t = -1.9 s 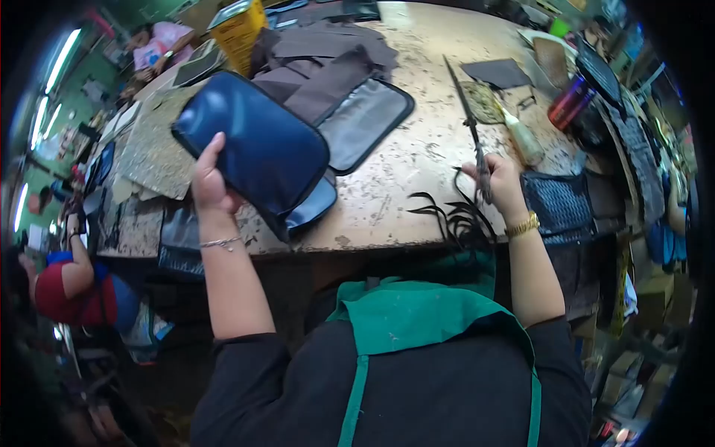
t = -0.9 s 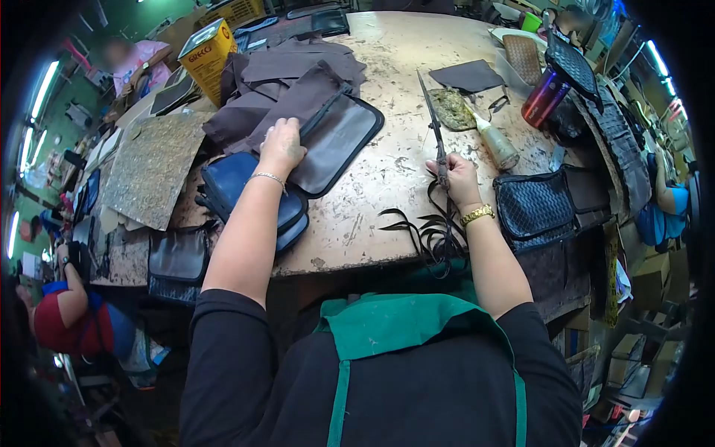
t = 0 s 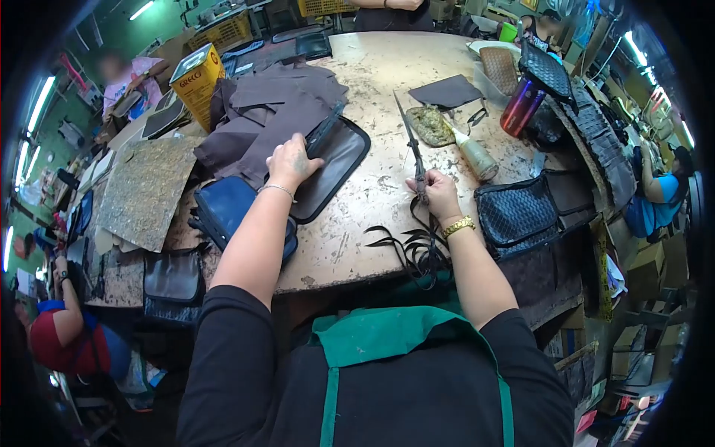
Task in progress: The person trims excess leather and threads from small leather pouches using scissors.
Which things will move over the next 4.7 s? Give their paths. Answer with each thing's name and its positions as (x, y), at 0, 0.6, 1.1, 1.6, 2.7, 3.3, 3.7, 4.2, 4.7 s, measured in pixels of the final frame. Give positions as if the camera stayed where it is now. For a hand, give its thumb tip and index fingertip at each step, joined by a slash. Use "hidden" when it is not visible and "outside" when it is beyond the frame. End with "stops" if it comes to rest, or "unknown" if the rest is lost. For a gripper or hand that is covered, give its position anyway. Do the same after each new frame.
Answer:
large metal scissors: (412, 145) (411, 147) (411, 146) (411, 147) (409, 177) (457, 161) (514, 131) (416, 225) (417, 226)
brown leather pouch with black trim: (327, 165) (280, 138) (343, 168) (349, 160) (287, 117) (346, 173) (347, 179) (341, 171) (348, 181)
left hand: (318, 162)/(303, 147) (260, 130)/(276, 133) (324, 145)/(328, 127) (337, 150)/(342, 144) (252, 101)/(255, 81) (303, 155)/(297, 143) (380, 217)/(382, 189) (349, 198)/(346, 176) (362, 205)/(369, 184)
right hand: (407, 181)/(422, 190) (406, 182)/(425, 191) (405, 182)/(424, 190) (405, 182)/(424, 189) (437, 205)/(439, 201) (426, 212)/(440, 213) (471, 182)/(481, 183) (406, 294)/(425, 277) (406, 280)/(424, 278)

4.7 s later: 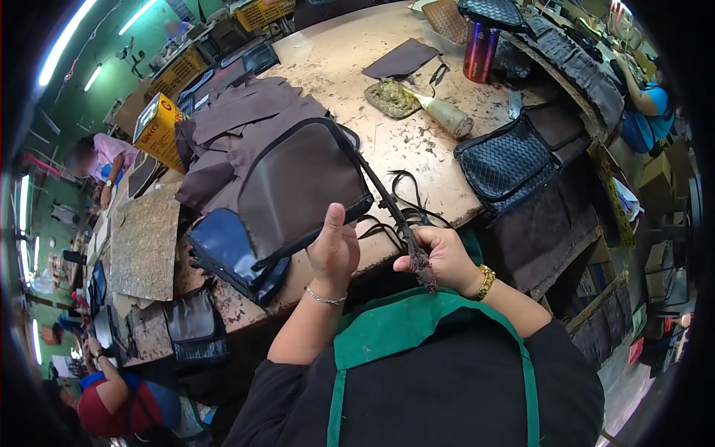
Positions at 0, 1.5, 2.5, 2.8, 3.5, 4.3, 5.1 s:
large metal scissors: (392, 208) (391, 212) (402, 215) (404, 209) (409, 210) (413, 221) (417, 230)
brown leather pouch with black trim: (302, 188) (318, 194) (315, 195) (332, 202) (331, 206) (327, 212) (313, 206)
left hand: (328, 204)/(331, 181) (356, 208)/(360, 193) (353, 204)/(360, 199) (371, 216)/(385, 213) (378, 228)/(387, 222) (367, 243)/(370, 230) (342, 254)/(337, 225)
right hand: (395, 267)/(416, 258) (395, 277)/(411, 264) (412, 279)/(425, 264) (413, 273)/(425, 260) (416, 269)/(429, 266) (418, 282)/(435, 275) (432, 297)/(455, 287)

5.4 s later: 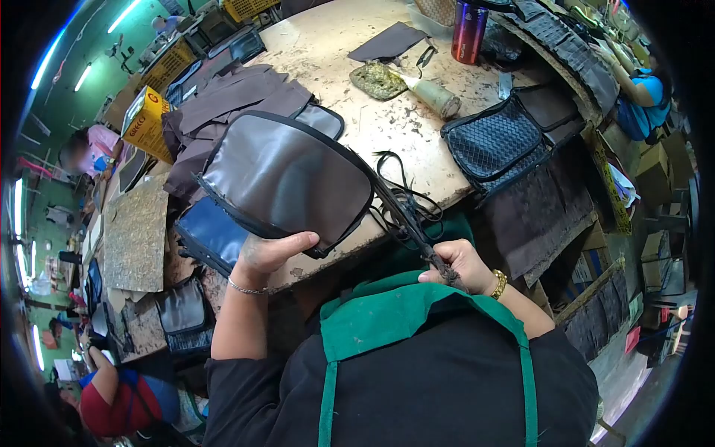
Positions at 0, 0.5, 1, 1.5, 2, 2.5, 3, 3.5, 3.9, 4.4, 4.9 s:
large metal scissors: (402, 218) (401, 223) (396, 224) (400, 235) (405, 229) (408, 232) (411, 232) (409, 231) (409, 230) (407, 223) (409, 223)
brown leather pouch with black trim: (287, 181) (299, 190) (286, 180) (301, 193) (300, 182) (314, 188) (315, 191) (326, 198) (328, 198) (339, 205) (340, 209)
left hand: (314, 234)/(307, 190) (321, 250)/(320, 203) (266, 223)/(275, 185) (305, 216)/(298, 187) (306, 208)/(303, 179) (319, 221)/(314, 192) (322, 223)/(318, 192) (332, 232)/(325, 207) (334, 231)/(329, 207) (345, 241)/(341, 214) (349, 242)/(349, 214)
right hand: (418, 281)/(444, 275) (423, 290)/(438, 278) (416, 287)/(441, 280) (433, 294)/(435, 278) (419, 283)/(442, 275) (426, 291)/(430, 272) (419, 284)/(439, 274) (429, 289)/(423, 268) (416, 288)/(431, 273) (419, 288)/(412, 267) (412, 286)/(430, 271)

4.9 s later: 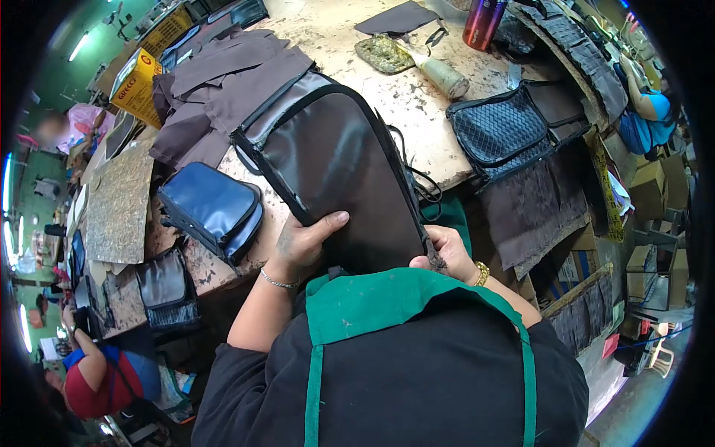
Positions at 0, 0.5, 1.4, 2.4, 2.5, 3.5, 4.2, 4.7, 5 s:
large metal scissors: (409, 201) (407, 193) (408, 184) (403, 173) (406, 168) (412, 171) (417, 178) (417, 184) (416, 189)
brown leather pouch with black trim: (338, 179) (342, 182) (346, 184) (344, 180) (345, 177) (341, 180) (339, 188) (336, 191) (327, 195)
left hand: (346, 215)/(348, 186) (347, 220)/(348, 191) (350, 229)/(350, 196) (351, 227)/(352, 191) (344, 221)/(347, 178) (338, 201)/(335, 172) (329, 211)/(330, 171) (319, 211)/(327, 174) (306, 208)/(318, 173)
right hand: (408, 268)/(428, 253) (418, 271)/(402, 237) (418, 262)/(419, 241) (408, 247)/(424, 239) (408, 244)/(426, 237) (412, 250)/(428, 238) (419, 256)/(427, 237) (416, 262)/(432, 247) (419, 266)/(438, 253)

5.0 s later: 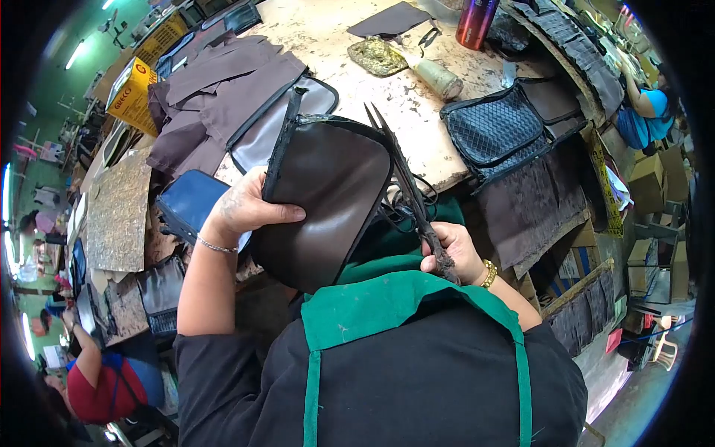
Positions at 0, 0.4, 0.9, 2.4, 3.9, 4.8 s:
large metal scissors: (410, 192) (408, 201) (403, 205) (391, 114) (374, 169) (372, 167)
brown leather pouch with black trim: (321, 201) (308, 207) (312, 216) (198, 219) stops
brown leather pouch with black trim: (270, 126) (270, 126) (270, 126) (287, 122) (257, 141) (274, 145)
left hand: (300, 215)/(311, 179) (282, 217)/(298, 180) (293, 230)/(309, 197) (273, 120)/(259, 104) (284, 160)/(284, 140) (313, 160)/(323, 142)
right hand: (415, 269)/(434, 256) (423, 270)/(448, 259) (418, 270)/(441, 256) (401, 152)/(402, 158) (378, 246)/(403, 214) (374, 237)/(391, 230)

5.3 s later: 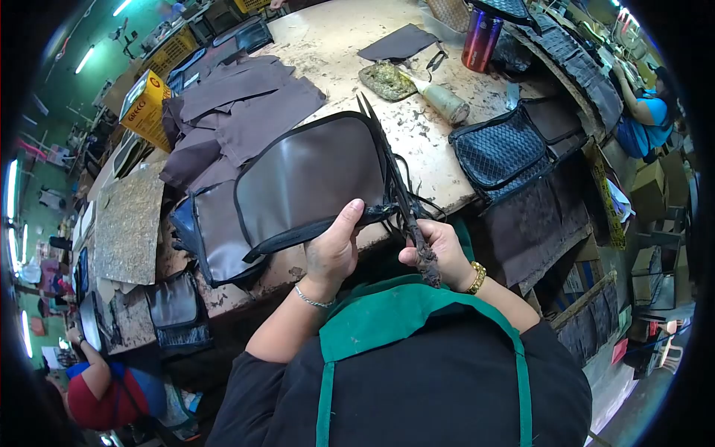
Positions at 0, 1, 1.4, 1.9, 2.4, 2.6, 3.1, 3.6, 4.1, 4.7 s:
large metal scissors: (399, 190) (404, 192) (404, 202) (406, 215) (410, 219) (410, 223) (408, 225) (406, 228) (410, 228) (414, 233)
brown leather pouch with black trim: (313, 181) (309, 187) (301, 192) (297, 190) (266, 160) (278, 159) (295, 174) (302, 176) (306, 177) (320, 188)
left hand: (352, 203)/(358, 191) (349, 222)/(344, 197) (333, 233)/(327, 209) (321, 239)/(309, 195) (252, 232)/(254, 185) (273, 189)/(264, 162) (290, 197)/(286, 170) (296, 200)/(293, 169) (301, 207)/(298, 174) (318, 224)/(315, 191)
right hand: (397, 260)/(414, 249) (413, 268)/(429, 255) (425, 278)/(433, 259) (427, 289)/(444, 274) (427, 289)/(451, 279) (429, 290)/(448, 277) (427, 292)/(441, 279) (426, 292)/(442, 281) (427, 293)/(440, 278) (430, 296)/(431, 278)

